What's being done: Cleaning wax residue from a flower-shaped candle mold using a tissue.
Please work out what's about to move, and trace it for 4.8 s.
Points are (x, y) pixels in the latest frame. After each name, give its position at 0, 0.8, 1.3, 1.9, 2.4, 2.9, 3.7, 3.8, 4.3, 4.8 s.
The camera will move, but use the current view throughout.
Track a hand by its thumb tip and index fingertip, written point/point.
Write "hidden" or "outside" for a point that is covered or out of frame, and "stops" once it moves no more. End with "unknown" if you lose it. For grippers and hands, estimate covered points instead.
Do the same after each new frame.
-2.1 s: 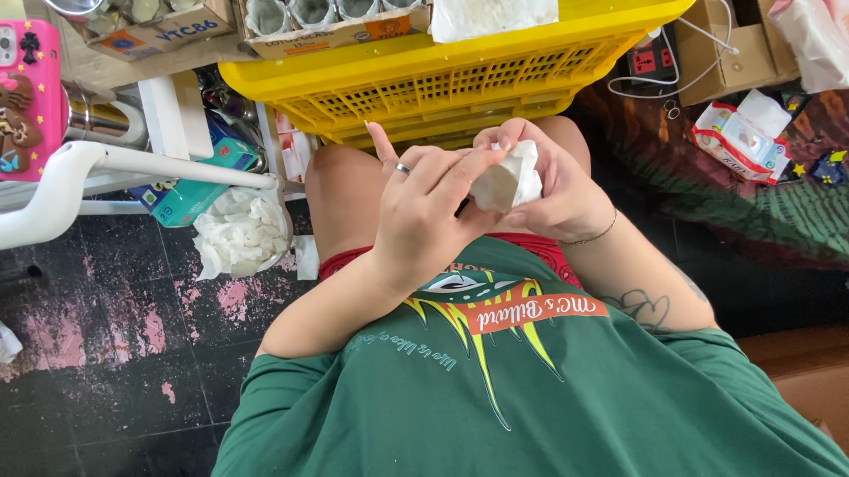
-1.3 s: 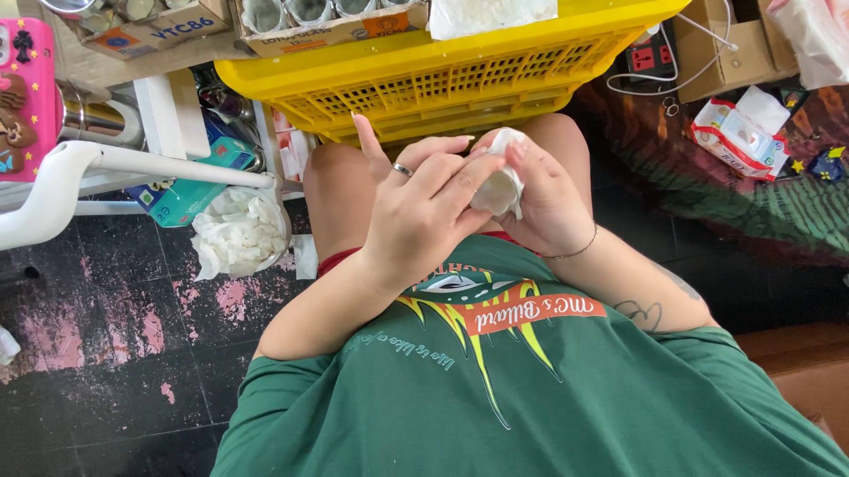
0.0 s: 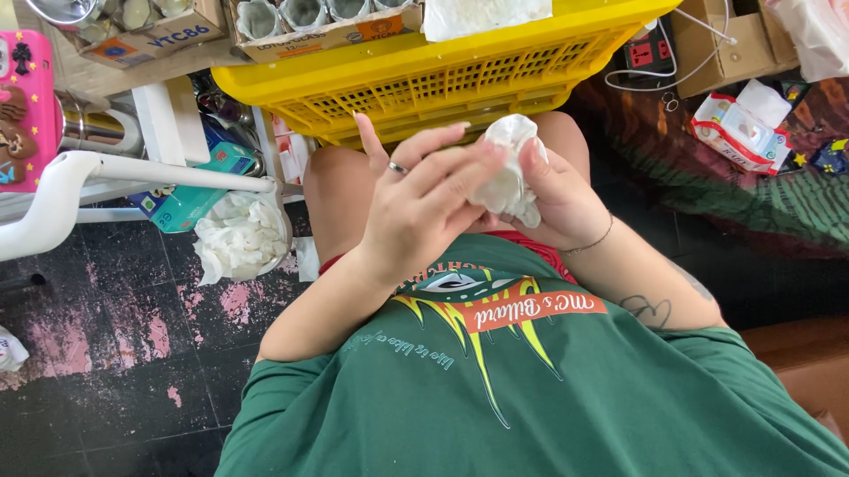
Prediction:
white flower-shaped candle mold: (496, 186) (474, 173) (468, 170) (477, 180) (477, 190) (491, 201) (487, 184) (487, 183) (428, 126) (435, 128)
crumpled white tissue: (515, 148) (498, 167) (511, 159) (498, 191) (508, 183) (508, 190) (497, 151) (502, 149) (534, 131) (518, 129)
left hand: (491, 200)/(498, 154) (484, 183)/(470, 141) (482, 190)/(462, 141) (475, 189)/(478, 142) (485, 205)/(482, 151) (493, 207)/(505, 183) (485, 189)/(490, 152) (493, 190)/(487, 150) (412, 141)/(434, 95) (420, 151)/(435, 88)
right hand: (541, 150)/(482, 166) (504, 172)/(486, 122) (521, 126)/(493, 108) (502, 137)/(464, 123) (511, 142)/(477, 120) (511, 143)/(461, 162) (517, 136)/(491, 158) (522, 129)/(498, 154) (555, 91)/(533, 91) (539, 114)/(563, 96)

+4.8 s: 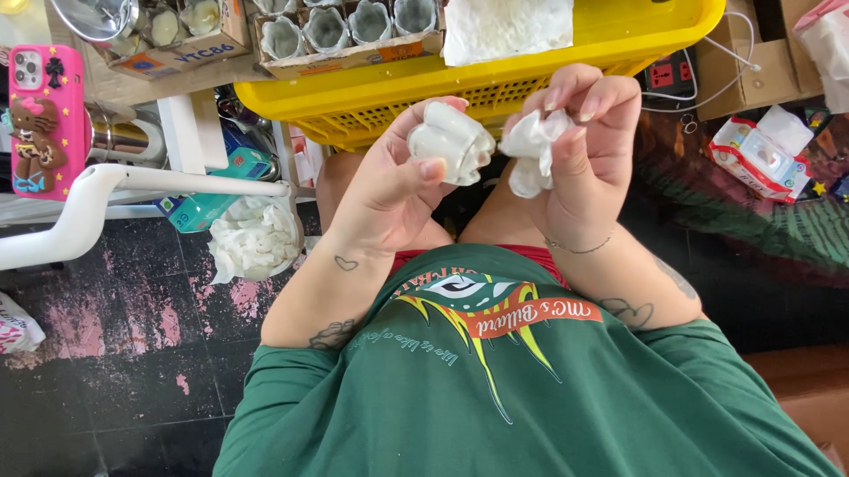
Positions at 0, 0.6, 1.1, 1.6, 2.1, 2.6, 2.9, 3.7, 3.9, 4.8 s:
white flower-shaped candle mold: (451, 143) (475, 149) (468, 152) (466, 142) (448, 136) (436, 132) (447, 136) (431, 137) (438, 142) outside
crumpled white tissue: (533, 148) (508, 175) (502, 175) (505, 138) (484, 143) (510, 151) (490, 131) (487, 140) (471, 177) (552, 142)
left hand: (436, 166)/(452, 104) (478, 182)/(465, 116) (470, 187)/(454, 125) (476, 177)/(449, 105) (471, 166)/(426, 107) (452, 164)/(417, 98) (460, 165)/(431, 99) (452, 161)/(414, 102) (471, 161)/(427, 110) outside
right hand: (555, 135)/(579, 118) (506, 182)/(518, 141) (501, 161)/(512, 145) (530, 126)/(534, 136) (475, 162)/(479, 128) (520, 138)/(519, 134) (473, 158)/(482, 135) (512, 126)/(492, 115) (489, 149)/(477, 133) (575, 123)/(562, 118)

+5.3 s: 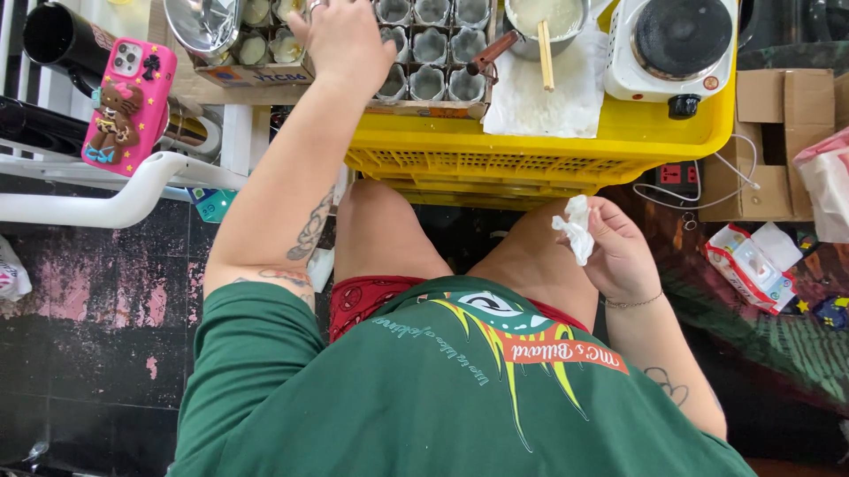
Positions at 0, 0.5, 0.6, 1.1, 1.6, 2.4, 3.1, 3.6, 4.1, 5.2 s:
white flower-shaped candle mold: (395, 42) (395, 42) (395, 42) (396, 37) (390, 23) (507, 36) (545, 64) (536, 53) (526, 53) outside
crumpled white tissue: (576, 228) (555, 239) (554, 239) (556, 241) (557, 239) (547, 191) (534, 178) (554, 168) (561, 173) (548, 112)
left hand: (393, 45)/(365, 13) (390, 40)/(366, 4) (397, 48)/(364, 8) (405, 55)/(364, 13) (390, 29)/(365, 27) (487, 31)/(499, 28) (528, 73)/(536, 40) (520, 57)/(530, 41) (500, 52)/(518, 40) outside
right hand: (599, 209)/(582, 205) (571, 221)/(554, 216) (572, 222)/(555, 218) (574, 223)/(556, 220) (575, 223)/(556, 220) (575, 163)/(561, 167) (566, 146)/(555, 151) (580, 137)/(565, 145) (601, 142)/(581, 145) (551, 68)/(549, 71)

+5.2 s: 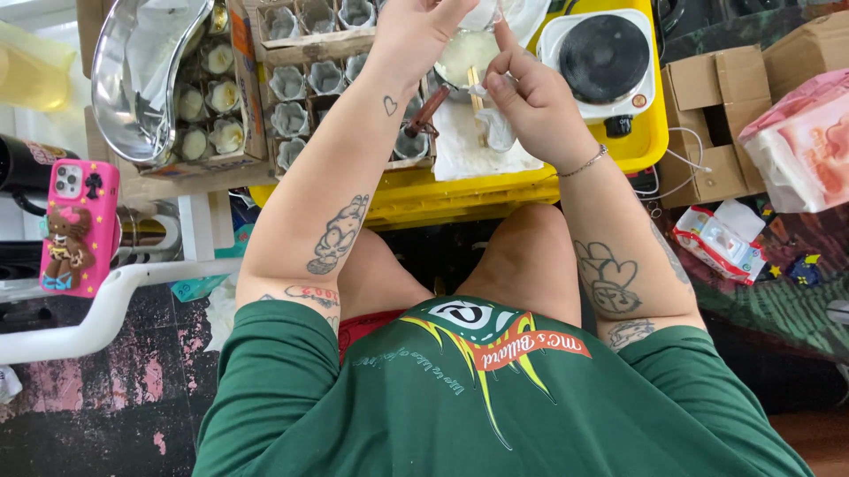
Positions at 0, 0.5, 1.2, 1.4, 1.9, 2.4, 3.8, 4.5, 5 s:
white flower-shaped candle mold: (478, 12) (475, 6) (478, 22) (484, 25) (480, 27) (470, 25) (480, 35) (471, 44) (474, 44)
crumpled white tissue: (496, 126) (493, 115) (576, 79) (549, 87) (510, 109) (522, 102) (535, 104) stops
left hand: outside outside (456, 8)/outside (461, 12)/(473, 5) (468, 11)/(475, 12) (457, 8)/(462, 0) (472, 32)/(476, 23) (492, 48)/(459, 28) (493, 57)/(465, 26)
right hand: (490, 83)/(490, 86) (495, 88)/(501, 54) (605, 32)/(581, 66) (575, 42)/(558, 70) (534, 56)/(521, 81) (545, 54)/(533, 76) (564, 60)/(543, 86) stops

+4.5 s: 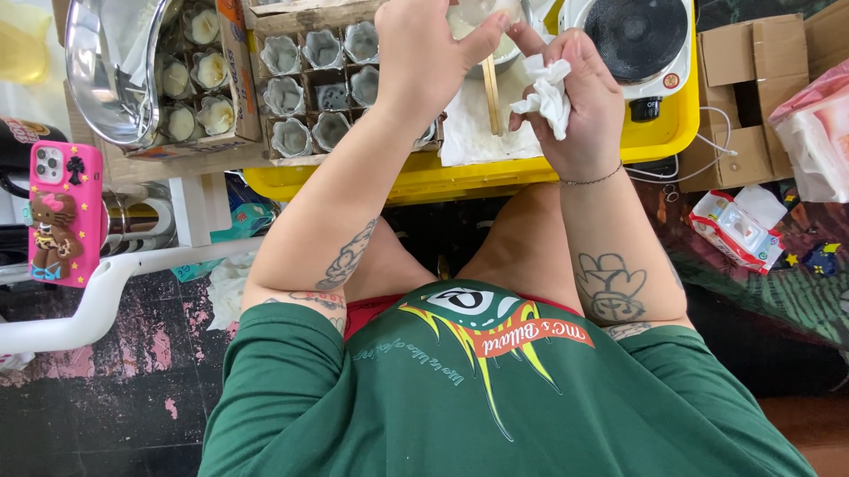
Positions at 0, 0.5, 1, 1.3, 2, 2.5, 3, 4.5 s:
white flower-shaped candle mold: (483, 17) (485, 18) (450, 17) (441, 13) (437, 12) (437, 16) (440, 18) (483, 102)
crumpled white tissue: (545, 94) (551, 92) (571, 95) (540, 113) (539, 113) (538, 114) (538, 126) (491, 249)
left hand: (505, 22)/outside (506, 32)/outside (471, 12)/outside (466, 15)/(429, 3) (457, 24)/(411, 22) (457, 29)/(416, 10) (459, 33)/(421, 17) (489, 124)/(464, 81)
right hand: (582, 43)/(555, 73) (584, 44)/(558, 73) (601, 47)/(576, 70) (541, 74)/(550, 97) (540, 105)/(541, 107) (525, 87)/(549, 98) (518, 92)/(542, 105) (483, 228)/(515, 244)

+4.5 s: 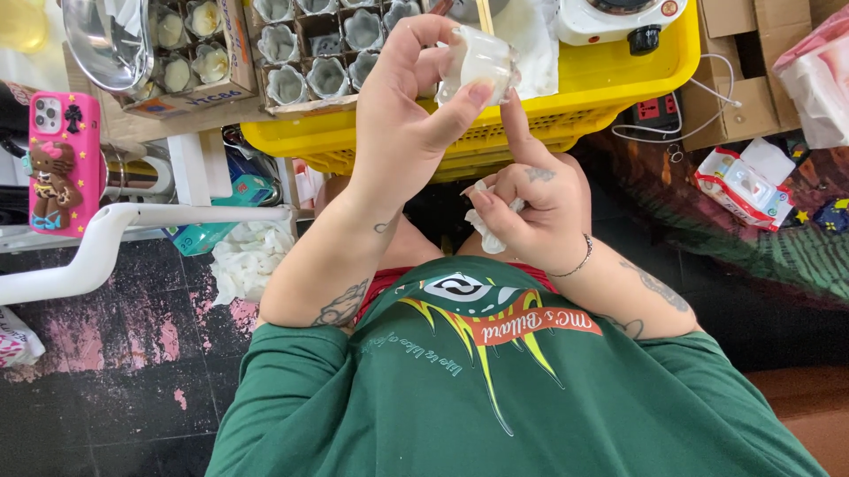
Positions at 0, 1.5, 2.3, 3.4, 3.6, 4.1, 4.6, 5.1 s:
white flower-shaped candle mold: (478, 69) (411, 54) (409, 90) (440, 120) (452, 137) (489, 143) (459, 140) (493, 170)
crumpled white tissue: (491, 219) (552, 92) hidden (577, 135) (571, 154) (532, 144) (510, 193) (530, 156)
left hand: (484, 90)/(458, 49) (415, 71)/(388, 45) (407, 100)/(386, 80) (411, 126)/(442, 84) (415, 154)/(459, 101) (505, 172)/(478, 112) (484, 170)/(446, 105) (515, 199)/(491, 133)
right hand: (482, 197)/(515, 213) (553, 35)/(563, 58) (520, 65)/(527, 72) (584, 107)/(586, 119) (594, 137)/(586, 125) (579, 107)/(506, 87) (537, 157)/(486, 140) (557, 117)/(481, 107)

